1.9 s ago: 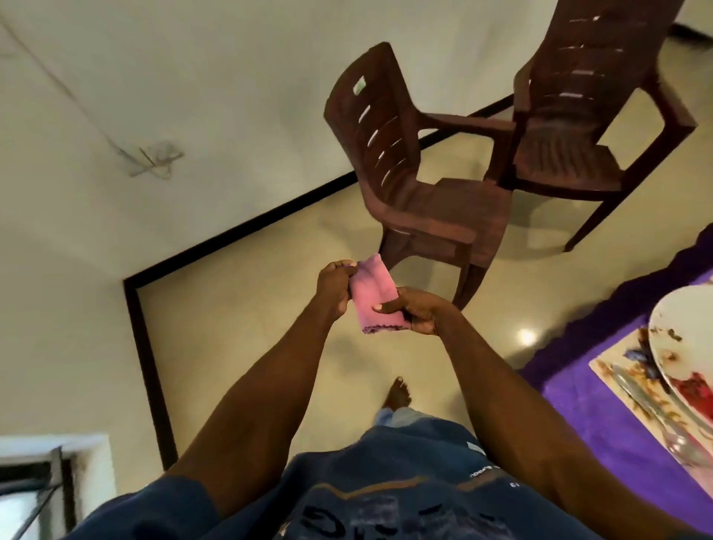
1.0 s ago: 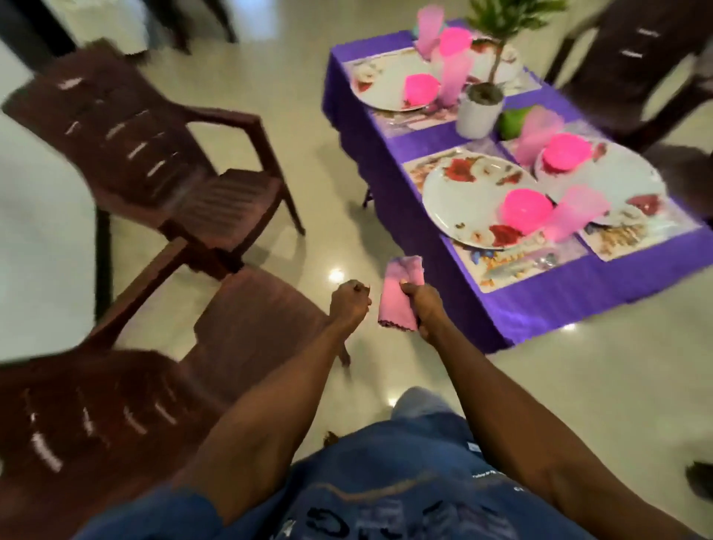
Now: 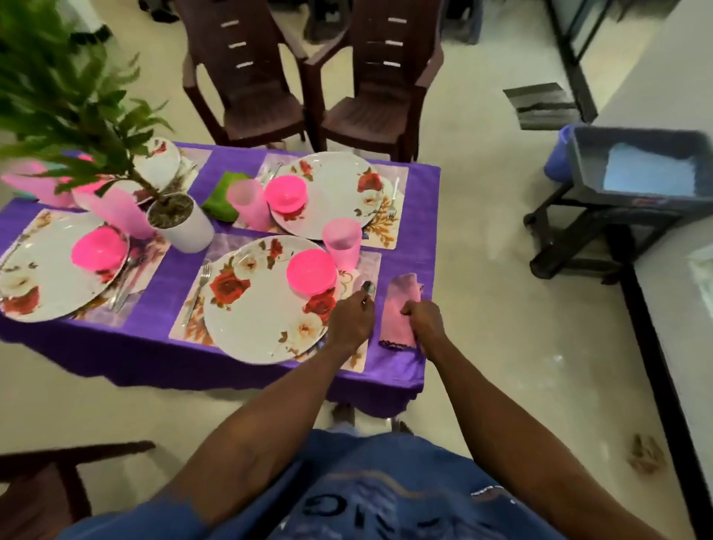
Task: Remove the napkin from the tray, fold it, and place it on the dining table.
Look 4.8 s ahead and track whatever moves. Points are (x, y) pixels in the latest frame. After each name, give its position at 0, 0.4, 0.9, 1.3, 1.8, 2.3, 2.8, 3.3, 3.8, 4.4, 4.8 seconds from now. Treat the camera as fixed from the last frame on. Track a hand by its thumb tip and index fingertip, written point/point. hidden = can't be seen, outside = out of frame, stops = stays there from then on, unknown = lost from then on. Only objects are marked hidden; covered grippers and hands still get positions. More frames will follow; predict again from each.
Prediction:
pink napkin: (399, 311) (394, 289) (388, 291) (392, 291) (396, 284) (396, 284) (396, 284) hidden hidden hidden hidden
left hand: (367, 299)/(367, 306) (363, 288)/(359, 300) (358, 290)/(358, 299) (362, 285)/(360, 297) (428, 287)/(426, 293) (564, 333)/(552, 339) (594, 276)/(588, 279) (609, 185)/(604, 188) (633, 137)/(627, 141) (635, 131)/(631, 132) (621, 146)/(611, 150)
right hand: (405, 311)/(404, 310) (403, 295)/(404, 287) (387, 299)/(402, 266) (407, 287)/(408, 263) (464, 297)/(461, 293) (599, 352)/(589, 350) (647, 300)/(638, 299) (658, 196)/(651, 195) (686, 146)/(687, 143) (668, 149)/(674, 155) (631, 165)/(636, 169)

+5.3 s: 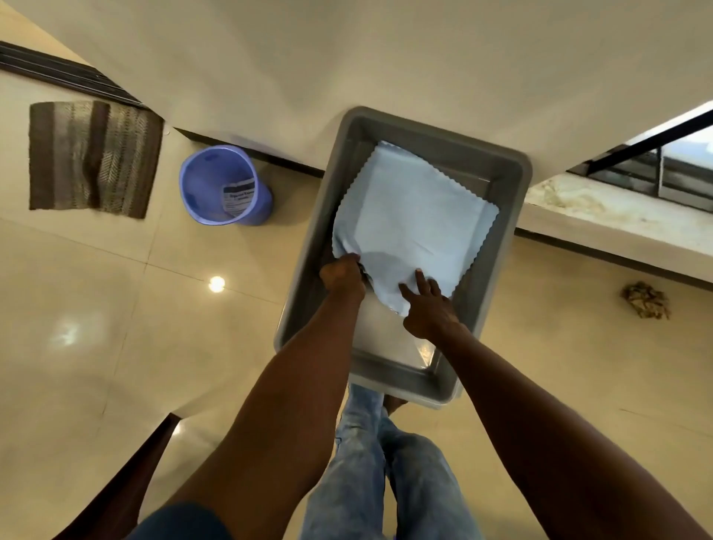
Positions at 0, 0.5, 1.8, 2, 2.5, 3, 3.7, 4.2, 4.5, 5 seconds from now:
light blue napkin: (412, 223) (418, 267) (369, 261) (422, 246) (387, 182) (410, 214) (403, 338) (409, 365) (417, 338) (415, 356)
left hand: (365, 262)/(358, 261) (400, 285)/(394, 270) unknown
right hand: (411, 317)/(403, 279) (439, 364)/(451, 328) (415, 312)/(434, 283) (516, 267)/(470, 301) (595, 351)/(640, 407) outside (568, 398)/(553, 397) (607, 438)/(587, 430) outside/(700, 447) (552, 433)/(542, 424)

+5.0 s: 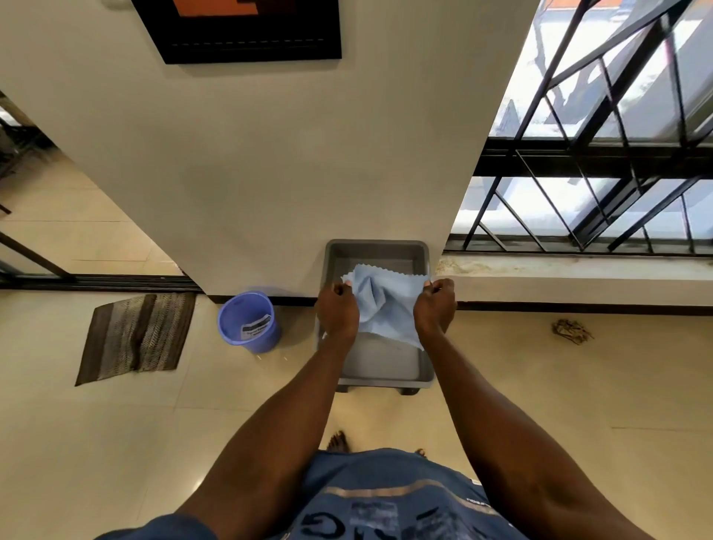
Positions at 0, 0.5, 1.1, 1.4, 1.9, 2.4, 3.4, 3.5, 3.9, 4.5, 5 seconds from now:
light blue napkin: (385, 302) (387, 328) (384, 327) (378, 321) (366, 284) (367, 257) (378, 261) (380, 258) (369, 248) (356, 261) (369, 275)
left hand: (342, 282)/(345, 291) (379, 293)/(382, 299) (377, 294)/(382, 298) (373, 288)/(379, 289) (352, 247)/(356, 250) (333, 220)/(339, 222) (380, 205)/(382, 209) (363, 193)/(367, 198) (316, 182)/(321, 185) (376, 213)/(381, 211) (325, 237)/(343, 277)
right hand: (432, 283)/(432, 287) (396, 301)/(392, 306) (397, 298)/(385, 307) (387, 291)/(380, 298) (391, 278)/(395, 279) (400, 237)/(403, 240) (392, 260)/(399, 266) (398, 263)/(406, 273) (409, 281)/(412, 280) (376, 254)/(378, 245) (379, 241)/(387, 236)

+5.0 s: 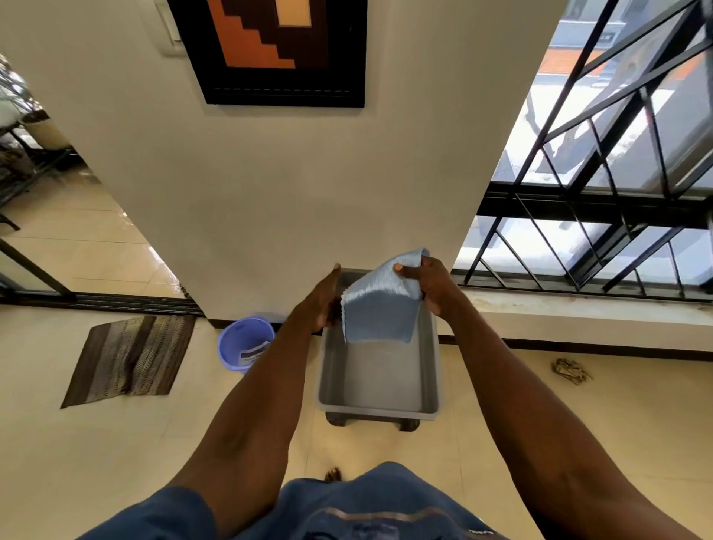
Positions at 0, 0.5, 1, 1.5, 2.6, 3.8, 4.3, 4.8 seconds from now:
light blue napkin: (382, 301) (388, 309) (370, 314) (378, 305) (387, 305) (434, 312) (599, 378) outside
left hand: (342, 263)/(356, 302) (372, 298)/(365, 288) (355, 291)/(349, 284) (354, 293)/(352, 282) (366, 307)/(366, 301) (408, 293)/(429, 295) (603, 370)/(598, 369) outside
right hand: (393, 269)/(399, 264) (411, 279)/(407, 287) (399, 303)/(407, 284) (406, 290)/(411, 280) (403, 284)/(398, 290) (471, 313)/(460, 317) (631, 349)/(627, 350) outside

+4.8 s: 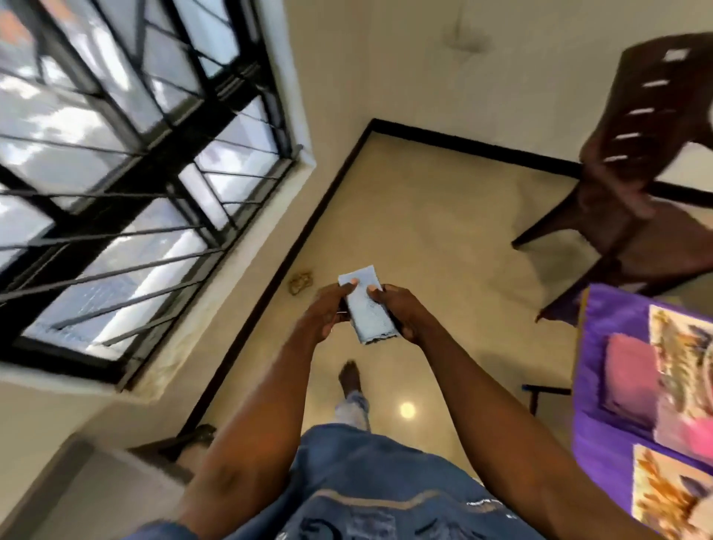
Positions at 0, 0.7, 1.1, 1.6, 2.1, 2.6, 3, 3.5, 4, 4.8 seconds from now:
light blue napkin: (368, 304) (501, 211) (598, 231) (707, 273) outside outside outside outside outside outside
left hand: (357, 284)/(361, 288) (512, 169)/(503, 181) (599, 190)/(588, 193) (708, 232)/(695, 232) outside outside outside outside outside outside
right hand: (368, 293)/(364, 297) (509, 192)/(508, 191) (624, 208)/(622, 212) outside outside outside outside outside outside outside

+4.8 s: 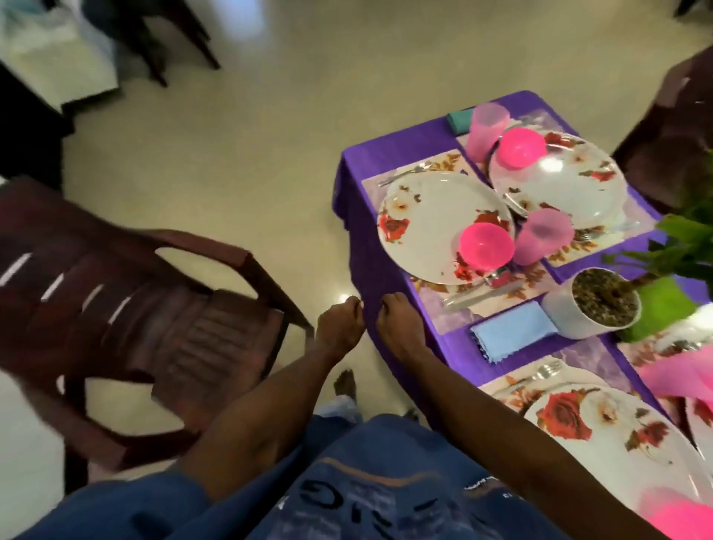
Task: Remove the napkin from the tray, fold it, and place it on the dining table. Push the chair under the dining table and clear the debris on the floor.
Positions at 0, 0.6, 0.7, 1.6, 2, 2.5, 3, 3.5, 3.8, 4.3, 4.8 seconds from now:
left hand: (360, 301)/(356, 305) (184, 403)/(186, 410) (159, 423)/(162, 430) outside outside outside outside outside outside outside outside
right hand: (387, 308)/(384, 304) (224, 369)/(223, 370) (198, 382)/(199, 384) outside/(231, 539) outside outside outside outside outside outside outside

